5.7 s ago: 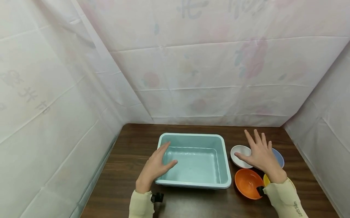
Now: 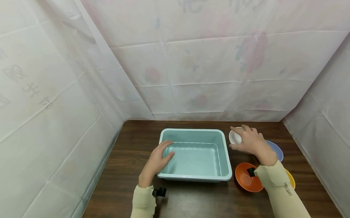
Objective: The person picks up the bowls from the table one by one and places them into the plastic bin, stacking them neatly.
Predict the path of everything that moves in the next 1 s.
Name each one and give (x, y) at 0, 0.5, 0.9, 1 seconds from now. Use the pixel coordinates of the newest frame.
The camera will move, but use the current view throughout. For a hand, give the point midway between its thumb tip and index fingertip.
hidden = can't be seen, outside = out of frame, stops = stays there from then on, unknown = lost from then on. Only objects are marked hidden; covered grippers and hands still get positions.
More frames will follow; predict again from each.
white bowl: (241, 139) (240, 134) (236, 132) (236, 132)
right hand: (227, 136) (226, 133) (223, 131) (222, 131)

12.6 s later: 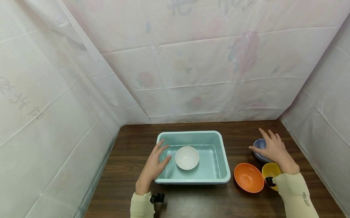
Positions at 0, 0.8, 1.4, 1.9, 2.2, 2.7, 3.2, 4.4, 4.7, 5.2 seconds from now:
blue bowl: (266, 150) (266, 150) (266, 150) (265, 149) (264, 149) (262, 149) (258, 149) (251, 138) (249, 135) (242, 131)
right hand: (251, 138) (252, 145) (253, 146) (253, 147) (251, 147) (248, 146) (245, 146) (237, 138) (234, 135) (229, 131)

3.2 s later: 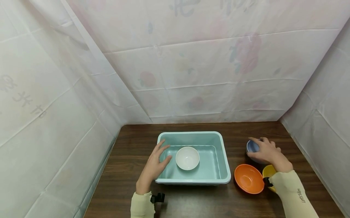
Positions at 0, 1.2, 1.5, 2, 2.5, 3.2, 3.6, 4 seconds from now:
blue bowl: (259, 150) (252, 139) (250, 136) (244, 132) (237, 130) (227, 128) (219, 129) (210, 133)
right hand: (245, 147) (238, 138) (235, 136) (230, 132) (223, 130) (214, 129) (206, 132) (196, 136)

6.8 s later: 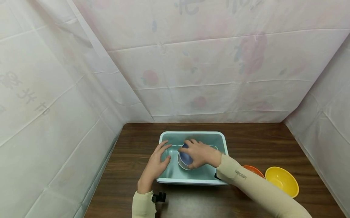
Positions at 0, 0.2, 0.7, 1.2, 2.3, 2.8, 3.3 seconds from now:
right hand: (177, 159) (177, 161) (177, 162) (178, 162) (179, 162) (180, 157) (184, 152)

